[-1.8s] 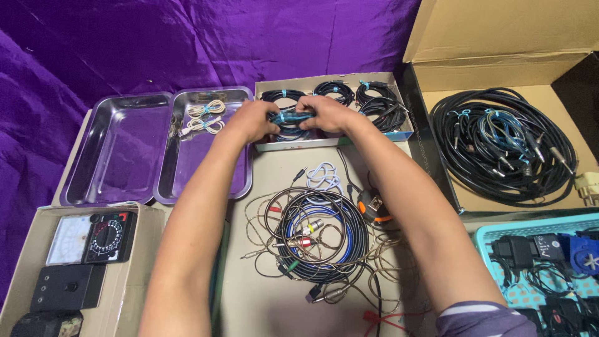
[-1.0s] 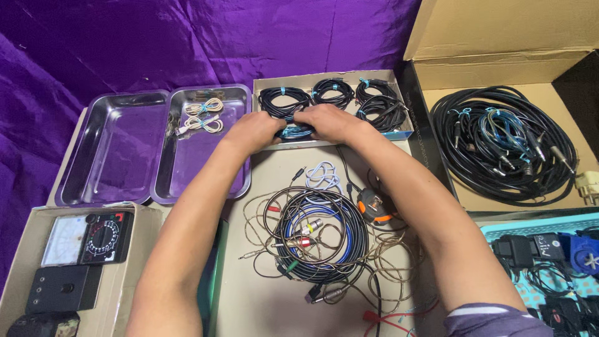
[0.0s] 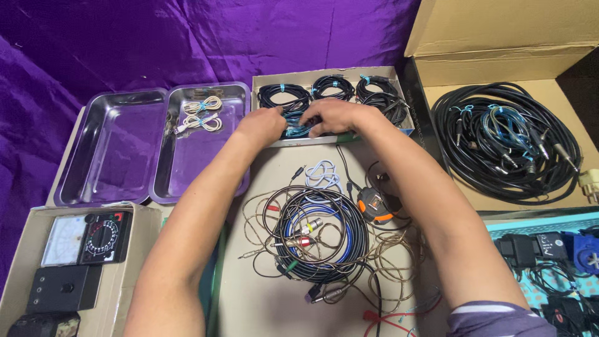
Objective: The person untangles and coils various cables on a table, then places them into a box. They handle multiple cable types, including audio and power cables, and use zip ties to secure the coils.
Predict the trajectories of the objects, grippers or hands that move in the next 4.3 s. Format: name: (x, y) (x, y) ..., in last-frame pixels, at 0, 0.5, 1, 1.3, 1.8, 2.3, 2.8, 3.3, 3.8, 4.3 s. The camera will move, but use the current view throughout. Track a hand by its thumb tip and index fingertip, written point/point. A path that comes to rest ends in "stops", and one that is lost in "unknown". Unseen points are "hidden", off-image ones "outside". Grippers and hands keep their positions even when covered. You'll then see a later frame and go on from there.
coiled blue and black cable: (296, 124) (294, 123) (294, 119) (293, 121) (290, 120) (288, 116) (298, 125) (300, 170) stops
thick brown audio cable with metal plugs: (305, 222) (305, 222) (305, 222) (305, 222) (305, 222) (305, 222) (305, 222) (305, 222) (305, 222) (321, 240)
left hand: (282, 127)/(276, 127) (279, 131)/(280, 129) (287, 131)/(283, 119) (282, 128)/(280, 117) (283, 126)/(278, 113) (274, 121)/(277, 109) (273, 118)/(274, 119) (330, 145)/(329, 132) (335, 231)/(323, 224) (295, 247)/(298, 236)
right hand: (312, 138)/(302, 125) (308, 127)/(308, 127) (295, 128)/(306, 124) (299, 128)/(311, 127) (302, 137)/(308, 133) (297, 133)/(302, 131) (313, 106)/(312, 105) (362, 160)/(359, 157) (369, 237)/(373, 231) (349, 250)/(347, 244)

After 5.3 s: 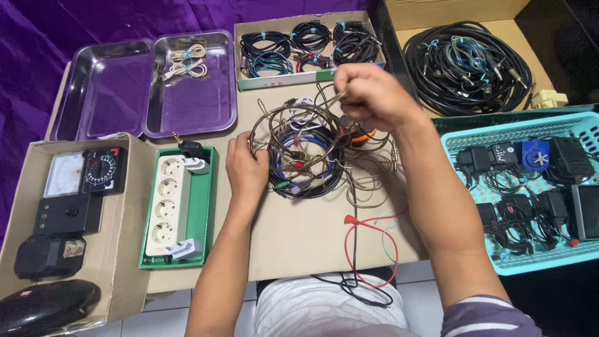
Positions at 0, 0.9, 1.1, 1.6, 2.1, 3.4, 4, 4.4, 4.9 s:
thick brown audio cable with metal plugs: (298, 136) (297, 127) (295, 127) (307, 133) (311, 135) (350, 63) (336, 78) (319, 96) (299, 94)
thin tangled bronze wire: (366, 176) (366, 176) (366, 176) (366, 176) (366, 176) (363, 143) (363, 142) (368, 144) (359, 124)
left hand: (258, 149)/(250, 133) (271, 156)/(255, 134) (271, 154)/(255, 132) (281, 149)/(280, 136) (291, 136)/(282, 139) (299, 155)/(297, 149) (303, 91)/(297, 68) (284, 64)/(295, 78) (253, 69)/(264, 83)
right hand: (347, 95)/(345, 92) (327, 131)/(311, 111) (310, 154)/(325, 152) (305, 94)/(302, 71) (330, 129)/(340, 125) (367, 37)/outside (337, 52)/(321, 31) (349, 49)/(344, 26) (352, 67)/(353, 72)

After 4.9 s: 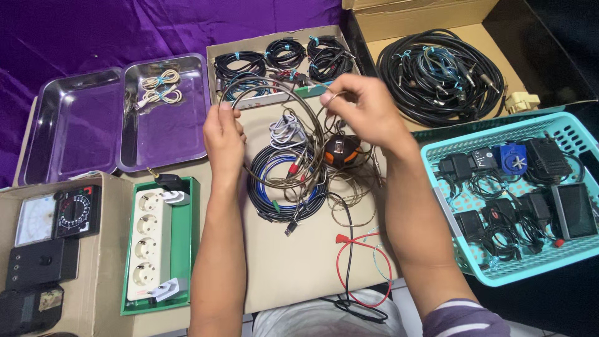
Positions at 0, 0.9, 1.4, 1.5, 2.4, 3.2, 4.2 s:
thick brown audio cable with metal plugs: (275, 126) (277, 116) (262, 106) (263, 105) (334, 110) (321, 50) (284, 86)
thin tangled bronze wire: (339, 159) (343, 157) (340, 152) (341, 151) (355, 134) stops
left hand: (225, 104)/(238, 116) (227, 92)/(246, 100) (198, 96)/(220, 95) (203, 96)/(223, 94) (285, 117)/(284, 121) (277, 115)/(272, 105) (225, 98)/(211, 82)
right hand: (327, 99)/(328, 103) (334, 108)/(332, 108) (324, 117)/(312, 115) (328, 123)/(310, 110) (376, 55)/(382, 59) (405, 47)/(388, 55) (367, 72)/(356, 71)

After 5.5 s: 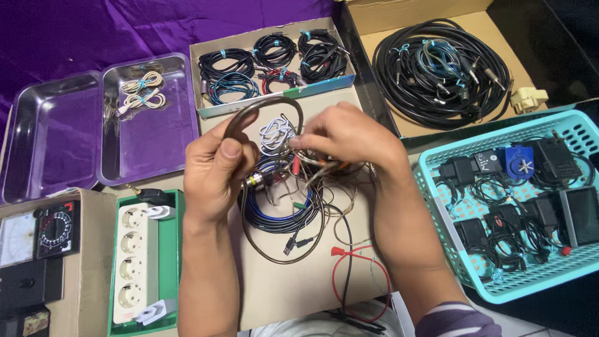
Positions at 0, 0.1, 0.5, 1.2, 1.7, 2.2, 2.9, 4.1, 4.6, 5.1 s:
thick brown audio cable with metal plugs: (276, 173) (278, 178) (280, 157) (278, 154) (257, 158) (265, 141) (274, 178) (182, 152) (193, 161) (253, 172)
left hand: (238, 141)/(258, 113) (236, 144)/(254, 111) (245, 123)/(256, 115) (226, 115)/(240, 117) (165, 109)/(186, 117) (189, 110)/(214, 119) (257, 118)/(278, 114) (123, 121)/(114, 113) (112, 113)/(124, 109) (257, 114)/(262, 143)
right hand: (300, 150)/(314, 145) (296, 142)/(297, 134) (345, 73)/(343, 85) (353, 67)/(348, 57) (331, 121)/(344, 115) (343, 73)/(336, 82) (274, 135)/(278, 140) (245, 247)/(217, 198) (315, 195)/(312, 170) (281, 154)/(280, 153)

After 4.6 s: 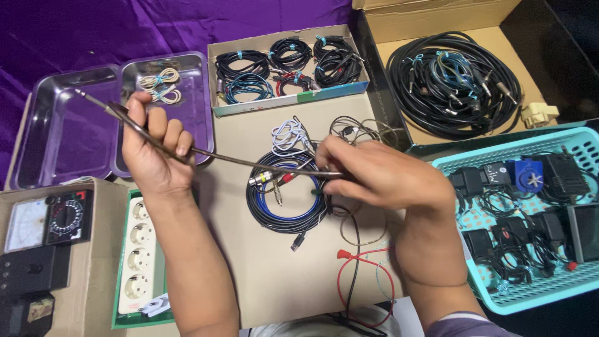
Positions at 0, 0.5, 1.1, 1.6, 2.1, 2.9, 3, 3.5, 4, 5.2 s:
thick brown audio cable with metal plugs: (208, 154) (266, 168) (287, 172) (290, 170) (302, 173) (157, 96) (134, 97) (240, 105) (288, 132) (342, 180)
left hand: (130, 103)/(142, 100) (271, 110)/(275, 139) (286, 134)/(289, 132) (307, 151)/(286, 119) (300, 142)/(319, 138) (97, 117)/(128, 112) (78, 126)/(111, 118) (218, 102)/(235, 113) (266, 112)/(289, 121) (338, 152)/(355, 148)
right hand: (328, 192)/(325, 168) (297, 150)/(296, 149) (297, 125)/(305, 130) (293, 138)/(293, 130) (300, 148)/(302, 134) (304, 129)/(311, 116) (301, 124)/(310, 116) (281, 159)/(289, 158) (283, 123)/(297, 112) (358, 157)/(360, 146)

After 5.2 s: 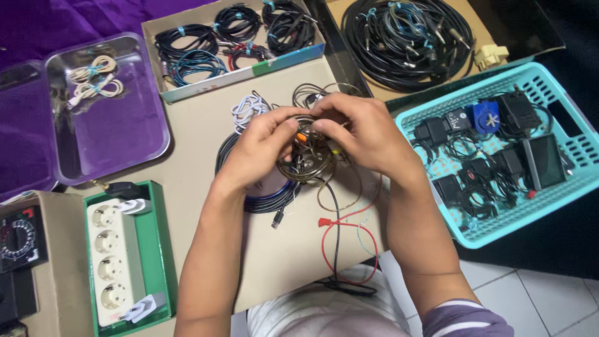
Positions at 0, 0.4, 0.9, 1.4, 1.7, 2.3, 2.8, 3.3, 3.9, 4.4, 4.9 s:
thick brown audio cable with metal plugs: (305, 152) (356, 178) (341, 169) (339, 158) (338, 162) (323, 162) (296, 150) (298, 145) (304, 143) (294, 138) (294, 139)
light blue twist tie: hidden hidden (382, 191) (389, 183) (349, 130) (312, 113) (281, 104) (286, 97) (305, 115) (288, 119) (291, 119)
left hand: (296, 123)/(314, 116) (363, 147)/(369, 147) (346, 143)/(345, 146) (337, 136)/(346, 129) (344, 150)/(348, 131) (314, 126)/(330, 129) (285, 119)/(296, 119) (292, 116)/(295, 116) (297, 120)/(300, 119) (279, 106)/(286, 110) (284, 109)/(291, 112)
right hand: (317, 125)/(317, 113) (378, 155)/(380, 147) (381, 186)/(383, 183) (387, 163)/(385, 162) (353, 124)/(348, 123) (337, 100)/(313, 121) (310, 102)/(279, 124) (302, 106)/(291, 122) (312, 87)/(307, 73) (301, 116)/(295, 90) (293, 138)/(284, 131)

